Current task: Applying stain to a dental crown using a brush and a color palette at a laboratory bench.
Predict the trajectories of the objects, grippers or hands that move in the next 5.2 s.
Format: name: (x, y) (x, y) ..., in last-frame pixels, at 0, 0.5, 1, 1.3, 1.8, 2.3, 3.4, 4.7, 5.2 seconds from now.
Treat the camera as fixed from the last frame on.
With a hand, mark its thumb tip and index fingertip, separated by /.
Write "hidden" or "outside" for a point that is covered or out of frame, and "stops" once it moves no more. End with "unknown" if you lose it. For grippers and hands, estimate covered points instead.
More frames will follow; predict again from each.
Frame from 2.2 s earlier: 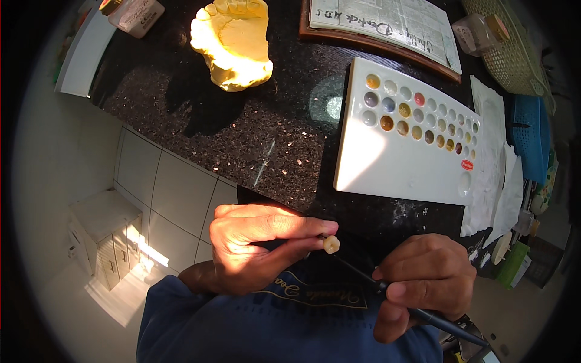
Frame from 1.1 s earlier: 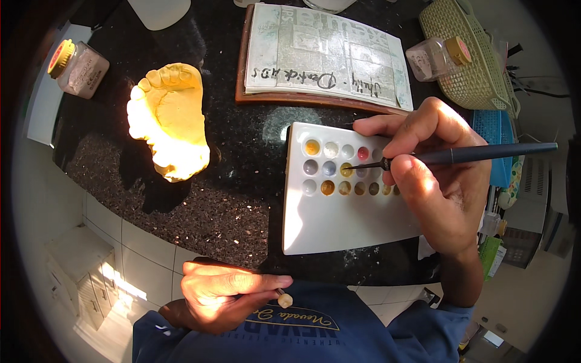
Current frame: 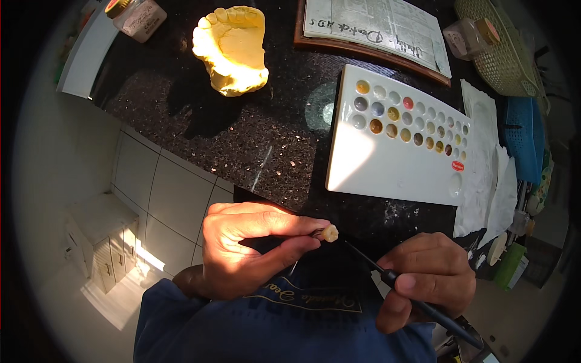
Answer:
dark blue fine-tipped brush: (414, 298) (407, 297) (407, 297) (407, 297) (407, 296) (412, 295) (482, 90) (490, 108) (485, 107)
dental crown on metal forceps: (330, 233) (331, 234) (330, 235) (330, 236) (330, 237) (328, 237) (318, 252) (313, 245) (310, 246)
right hand: (381, 293)/(405, 282) (375, 285)/(395, 272) (372, 286)/(391, 275) (373, 283)/(392, 271) (370, 283)/(393, 271) (376, 284)/(403, 271) (436, 98)/(432, 101) (452, 99)/(450, 102) (444, 106)/(441, 104)

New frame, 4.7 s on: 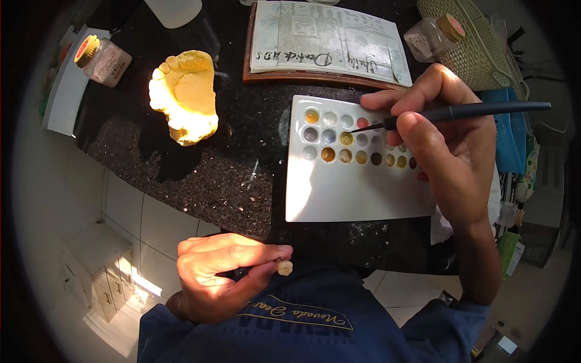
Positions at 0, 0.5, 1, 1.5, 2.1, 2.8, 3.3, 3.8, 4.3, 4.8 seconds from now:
dark blue fine-tipped brush: (449, 113) (444, 112) (435, 114) (401, 304) (388, 312) (387, 314) (381, 314) (380, 315) (386, 323) (474, 250)
dental crown on metal forceps: (284, 267) (282, 268) (280, 270) (298, 257) (307, 261) (306, 262) (302, 260) (301, 259) (296, 259) (259, 251)
right hand: (403, 112)/(405, 113) (397, 119)/(396, 116) (402, 121)/(400, 119) (370, 318)/(404, 290) (353, 304)/(367, 293) (350, 305)/(366, 295) (332, 305)/(360, 291) (330, 303)/(358, 292) (341, 308)/(365, 298) (457, 228)/(462, 217)

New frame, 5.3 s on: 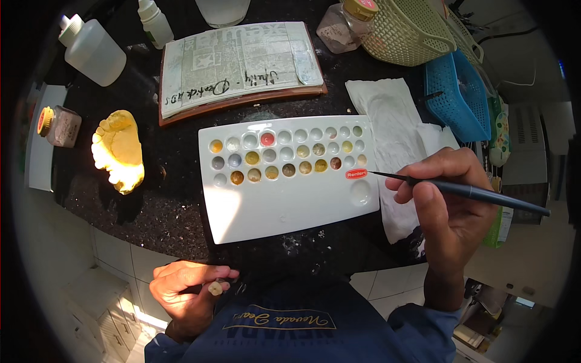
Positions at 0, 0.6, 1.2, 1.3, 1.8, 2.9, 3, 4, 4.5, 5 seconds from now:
dark blue fine-tipped brush: (461, 190) (437, 179) (434, 180) (433, 178) (429, 178) (317, 320) stops
dental crown on metal forceps: (216, 288) (218, 301) (218, 302) (218, 303) (219, 305) (251, 279) (251, 279) (251, 280) (250, 281) hidden
left hand: (227, 275)/(223, 269) (226, 282)/(226, 277) (225, 284)/(225, 278) (223, 284)/(223, 277) (227, 289)/(224, 281) (234, 270)/(232, 263) (234, 270)/(232, 263) unknown
right hand: (419, 186)/(418, 168) (373, 177)/(378, 165) (370, 175)/(378, 166) (371, 173)/(378, 164) (379, 177)/(387, 163) (284, 316)/(298, 298) (284, 315)/(298, 298) (282, 316)/(292, 300) (283, 316)/(294, 301) (283, 316)/(299, 303)

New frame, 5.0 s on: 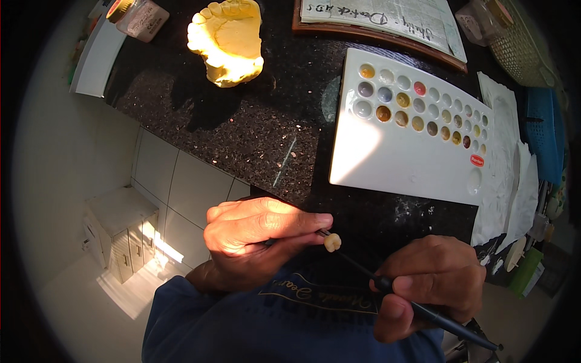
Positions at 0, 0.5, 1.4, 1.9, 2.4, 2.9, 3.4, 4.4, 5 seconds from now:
dark blue fine-tipped brush: (419, 308) (419, 305) (416, 308) (418, 307) (418, 307) (496, 296) (508, 275) (529, 194) (529, 193)
dental crown on metal forceps: hidden hidden (330, 241) (330, 241) (331, 241) (333, 224) (329, 210) (303, 253) (304, 256)
right hand: (375, 293)/(409, 280) (373, 290)/(408, 277) (379, 288)/(408, 276) (375, 291)/(407, 281) (379, 289)/(407, 279) (491, 300)/(517, 257) (497, 248)/(501, 236) (489, 176)/(501, 159) (485, 172)/(498, 159)

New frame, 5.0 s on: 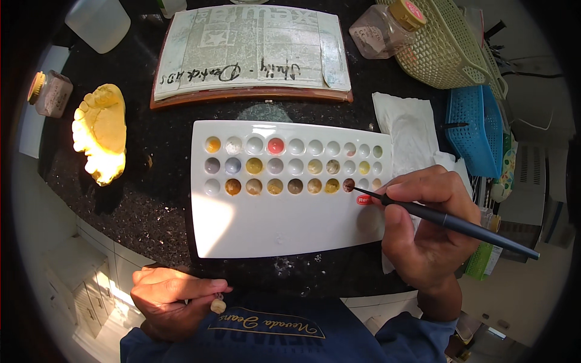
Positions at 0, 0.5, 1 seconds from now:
dark blue fine-tipped brush: (445, 220) (442, 320) (337, 346)
dental crown on metal forceps: (218, 306) (250, 292) (252, 288)
left hand: (223, 290)/(219, 283) (234, 285)/(230, 277) (229, 287)/(227, 276)
right hand: (384, 206)/(397, 191) (431, 346)/(444, 301) (307, 334)/(321, 332)

